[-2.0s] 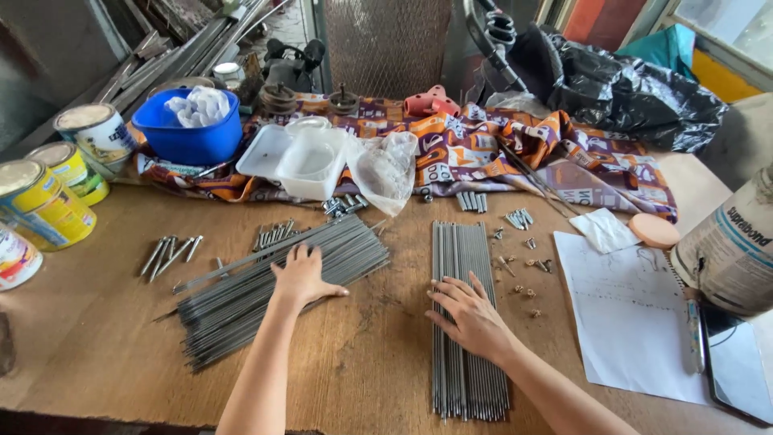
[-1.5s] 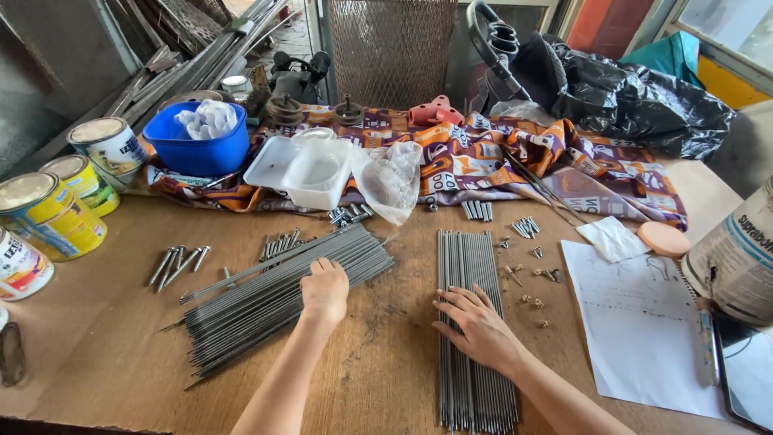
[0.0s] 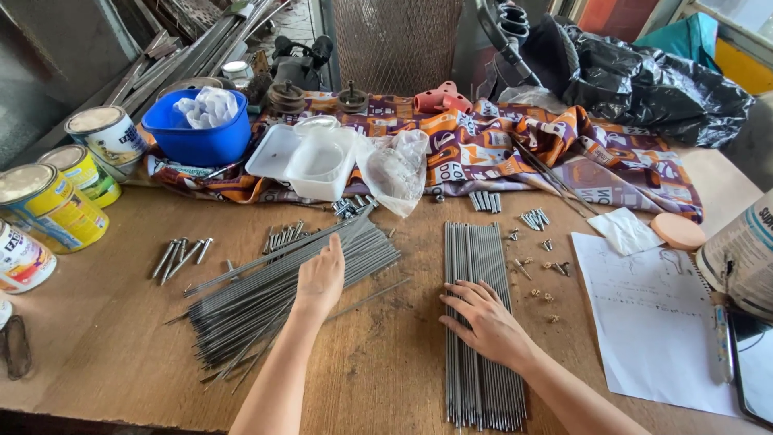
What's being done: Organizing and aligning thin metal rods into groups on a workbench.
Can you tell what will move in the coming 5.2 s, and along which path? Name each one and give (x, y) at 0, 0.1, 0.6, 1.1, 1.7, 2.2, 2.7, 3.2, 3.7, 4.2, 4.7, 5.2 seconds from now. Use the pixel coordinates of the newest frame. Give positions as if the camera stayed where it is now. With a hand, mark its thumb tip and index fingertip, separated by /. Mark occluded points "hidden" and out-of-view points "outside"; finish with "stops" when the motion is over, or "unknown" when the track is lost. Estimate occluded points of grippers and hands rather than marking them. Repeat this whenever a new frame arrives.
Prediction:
bunch of thin metal rods: (312, 273) (313, 274) (360, 228) (390, 284) (412, 302) (395, 301) (393, 301) (404, 303) (426, 316) (399, 308) (396, 307) (402, 304)
thin metal rod: hidden hidden hidden hidden hidden (455, 309) (477, 318) hidden hidden hidden hidden hidden
thin metal rod: hidden hidden hidden hidden hidden hidden (404, 291) (417, 297) (440, 313) (480, 309) (481, 322) hidden
left hand: (330, 267)/(332, 234) (329, 262)/(332, 254) (377, 214)/(388, 218) (395, 247)/(396, 246) (423, 270)/(432, 274) (404, 264)/(408, 267) (400, 262)/(408, 264) (413, 265)/(424, 272) (449, 292)/(456, 306) (413, 269)/(427, 276) (408, 263)/(421, 269) (406, 262)/(424, 262)
right hand: (443, 321)/(442, 298) (443, 322)/(441, 298) (447, 313)/(445, 290) (435, 298)/(432, 304) (415, 311)/(411, 309) (451, 296)/(455, 312) (478, 290)/(489, 307) (455, 285)/(456, 300) (450, 283)/(442, 293) (477, 280)/(482, 293) (481, 290)/(490, 304) (409, 329)/(409, 341)

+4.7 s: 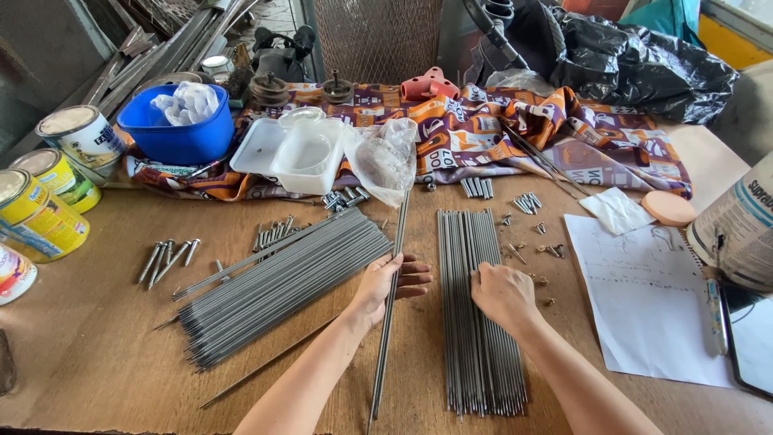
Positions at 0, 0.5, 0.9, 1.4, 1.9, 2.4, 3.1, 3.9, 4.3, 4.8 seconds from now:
bunch of thin metal rods: (390, 298) (396, 295) (403, 294) (427, 288) (413, 288) (413, 288) (431, 290) hidden hidden hidden
thin metal rod: hidden hidden hidden hidden hidden hidden hidden (420, 295) (422, 297) (438, 297)
left hand: (400, 254)/(414, 259) (398, 252)/(416, 252) (407, 255)/(422, 252) (431, 273)/(433, 272) (415, 263)/(420, 263) (416, 265)/(420, 264) (438, 276)/(441, 276) (428, 273)/(431, 273) (432, 272)/(433, 272) (436, 276)/(436, 275)
right hand: (474, 277)/(484, 290) (404, 320)/(405, 332) (404, 324)/(402, 332) (429, 294)/(424, 307) (449, 304)/(466, 321) (466, 310)/(482, 324) (427, 293)/(429, 315) (463, 307)/(481, 320) (442, 291)/(456, 315) (432, 304)/(448, 327)

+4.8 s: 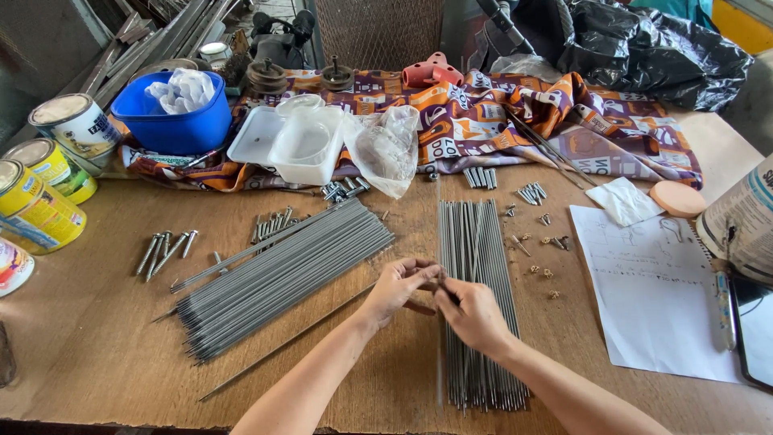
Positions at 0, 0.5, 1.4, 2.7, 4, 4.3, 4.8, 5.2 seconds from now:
bunch of thin metal rods: hidden hidden hidden (289, 292) (423, 287) (428, 291) (394, 276) (391, 272)
thin metal rod: (304, 330) (304, 330) (308, 301) hidden hidden hidden hidden hidden
thin metal rod: (440, 290) (466, 301) hidden hidden hidden hidden hidden hidden
left hand: (438, 269)/(438, 268) (434, 275)/(438, 272) (288, 324)/(307, 277) (301, 302)/(296, 292) (432, 276)/(441, 274) (435, 283)/(444, 282) (402, 261)/(412, 258) (397, 254)/(408, 251)
right hand: (433, 298)/(449, 320) (464, 278)/(481, 297) (452, 280)/(466, 293) (446, 285)/(458, 296) (446, 263)/(435, 269) (442, 272)/(436, 276) (482, 255)/(492, 275) (483, 268)/(492, 276)

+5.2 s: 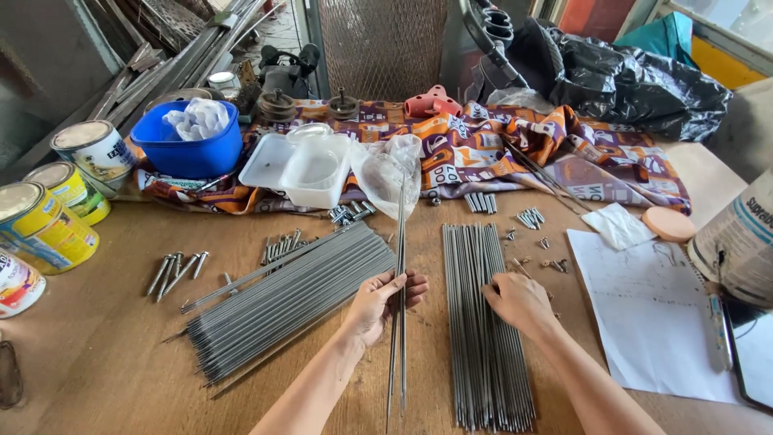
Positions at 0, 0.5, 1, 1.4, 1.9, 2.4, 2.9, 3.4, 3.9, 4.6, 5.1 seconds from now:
bunch of thin metal rods: (399, 294) (413, 295) (424, 301) (415, 297) (411, 300) (404, 300) (413, 300) (432, 303) (419, 304) (423, 296) (427, 301)
thin metal rod: hidden hidden hidden hidden (437, 307) (460, 323) hidden hidden hidden hidden hidden
thin metal rod: hidden hidden hidden hidden hidden (413, 306) (421, 306) (453, 309) (473, 321) hidden hidden
left hand: (405, 275)/(415, 272) (413, 287)/(429, 282) (422, 287)/(431, 278) (412, 281)/(424, 274) (418, 285)/(429, 283) (410, 278)/(421, 276) (417, 277)/(424, 275) (449, 282)/(455, 281) (426, 272)/(434, 269) (426, 271)/(435, 267) (435, 276)/(443, 271)
right hand: (487, 290)/(496, 297) (449, 294)/(449, 296) (439, 304)/(433, 313) (422, 322)/(421, 329) (442, 317)/(449, 333) (457, 323)/(480, 344) (450, 305)/(465, 328) (450, 301)/(453, 319) (464, 311)/(481, 324) (453, 296)/(465, 323) (431, 306)/(430, 323)

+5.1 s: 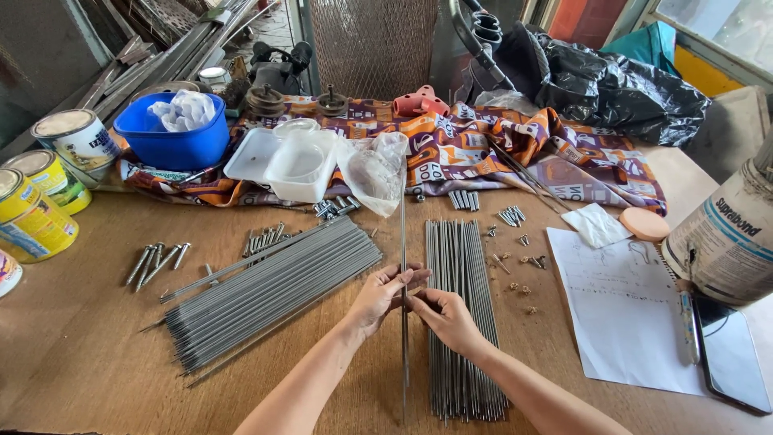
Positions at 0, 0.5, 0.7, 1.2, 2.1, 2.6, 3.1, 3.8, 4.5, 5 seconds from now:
bunch of thin metal rods: hidden hidden hidden hidden hidden hidden hidden hidden (302, 295) (399, 303)
thin metal rod: hidden (429, 301) (440, 311) (443, 313) hidden hidden hidden hidden hidden hidden
thin metal rod: hidden (397, 297) (393, 296) (397, 297) (435, 302) (454, 315) hidden hidden hidden hidden
left hand: (413, 269)/(422, 265) (406, 266)/(415, 263) (401, 263)/(411, 259) (404, 266)/(414, 263) (398, 272)/(397, 264) (356, 271)/(320, 248) (353, 273)/(328, 262) (351, 277)/(334, 269) (338, 265)/(342, 248) (438, 304)/(454, 289)
right hand: (408, 298)/(406, 315) (427, 301)/(432, 313) (436, 314)/(452, 322) (439, 314)/(456, 329) (436, 298)/(446, 317) (456, 298)/(473, 323) (443, 302)/(461, 322) (426, 303)/(442, 314) (424, 301)/(429, 309) (411, 320)/(406, 310)

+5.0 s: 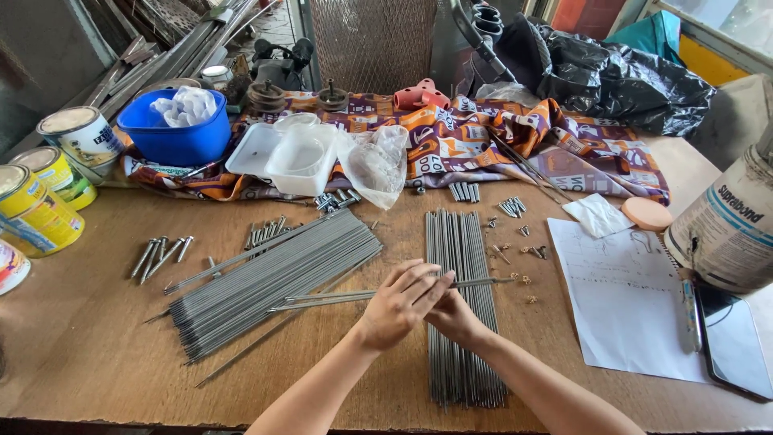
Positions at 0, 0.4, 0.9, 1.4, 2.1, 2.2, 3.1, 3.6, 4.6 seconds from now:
bunch of thin metal rods: (399, 292) (407, 280) (428, 291) (411, 285) (407, 279) (407, 279) (420, 288) stops
thin metal rod: hidden hidden hidden hidden hidden hidden (439, 277) (461, 289) hidden
left hand: (437, 293)/(453, 278) (426, 282)/(428, 259) (436, 297)/(441, 300) (424, 278)/(430, 281) (414, 263)/(422, 266) (413, 263)/(420, 264) (431, 279)/(435, 282) (423, 272)/(430, 279) (425, 271)/(432, 278)
right hand: (411, 310)/(406, 299) (429, 279)/(418, 286) (444, 254)/(438, 269) (467, 251)/(457, 266) (459, 263)/(473, 275) (459, 262)/(473, 275) (439, 267)/(434, 275) (460, 259)/(455, 270) (439, 257)/(434, 273)

